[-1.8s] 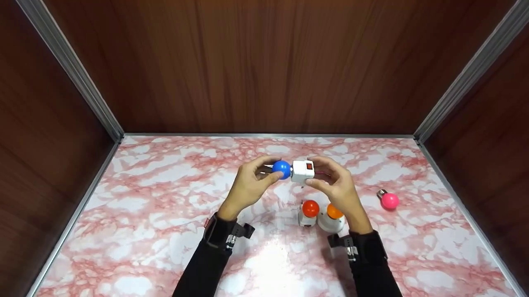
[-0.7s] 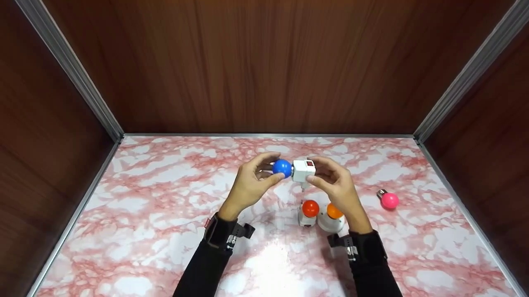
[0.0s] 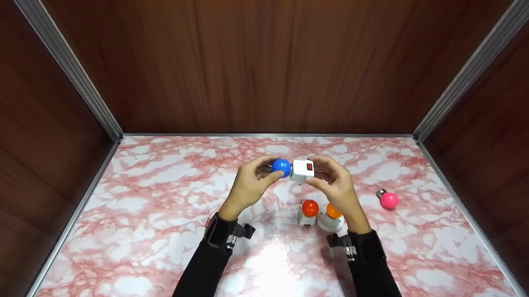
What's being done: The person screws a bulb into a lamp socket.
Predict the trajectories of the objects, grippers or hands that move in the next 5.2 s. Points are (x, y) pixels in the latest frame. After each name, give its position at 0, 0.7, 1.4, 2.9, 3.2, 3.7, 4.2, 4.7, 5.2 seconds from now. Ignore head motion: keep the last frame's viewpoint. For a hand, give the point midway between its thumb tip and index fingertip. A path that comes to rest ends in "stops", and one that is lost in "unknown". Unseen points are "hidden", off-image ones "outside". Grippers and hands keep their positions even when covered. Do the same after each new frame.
blue bulb: (281, 168) (279, 167) (283, 168) (281, 183) (277, 193) (267, 207) (268, 213) stops
white square socket with red switch: (303, 170) (300, 172) (297, 183) (283, 201) (278, 210) (268, 222) stops
left hand: (287, 162) (285, 161) (286, 162) (271, 163) (264, 163) (259, 165) (257, 165) (260, 170) (261, 174)
right hand: (312, 167) (311, 166) (307, 176) (288, 193) (283, 201) (275, 213) (275, 218) (288, 201) (327, 175)

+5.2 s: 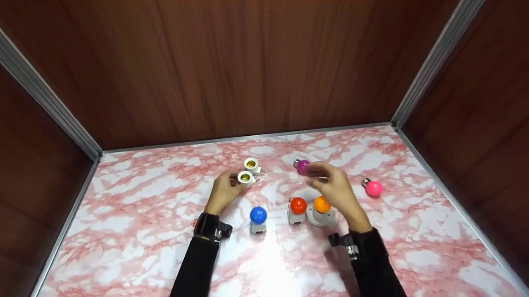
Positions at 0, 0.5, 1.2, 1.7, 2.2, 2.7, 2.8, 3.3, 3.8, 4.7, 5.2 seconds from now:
pink bulb: (373, 188) hidden hidden (376, 186) (369, 170) (358, 157) (355, 157) (343, 156) (335, 158) (331, 156) (319, 160)
white round socket with green switch: (246, 178) (245, 178) (241, 177) (236, 175) (235, 172) (234, 165) (235, 164) (239, 164) (242, 165) stops
left hand: (248, 177) (250, 174) (248, 174) (243, 173) (242, 168) (242, 162) (244, 162) (244, 163) (247, 162) (246, 158) (251, 160)
right hand: (311, 171) (357, 164) (374, 172) (377, 179) (372, 162) (358, 152) (354, 153) (345, 153) (337, 155) (337, 150) (324, 156)

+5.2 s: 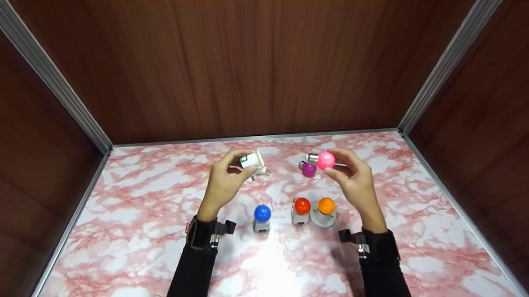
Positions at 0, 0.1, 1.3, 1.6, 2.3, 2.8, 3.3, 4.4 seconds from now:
pink bulb: (325, 160) (316, 164) (295, 172) stops
white round socket with green switch: (251, 160) (255, 162) (273, 171) stops
left hand: (258, 158) (262, 160) (276, 168) stops
right hand: (330, 157) (322, 161) (300, 170) stops

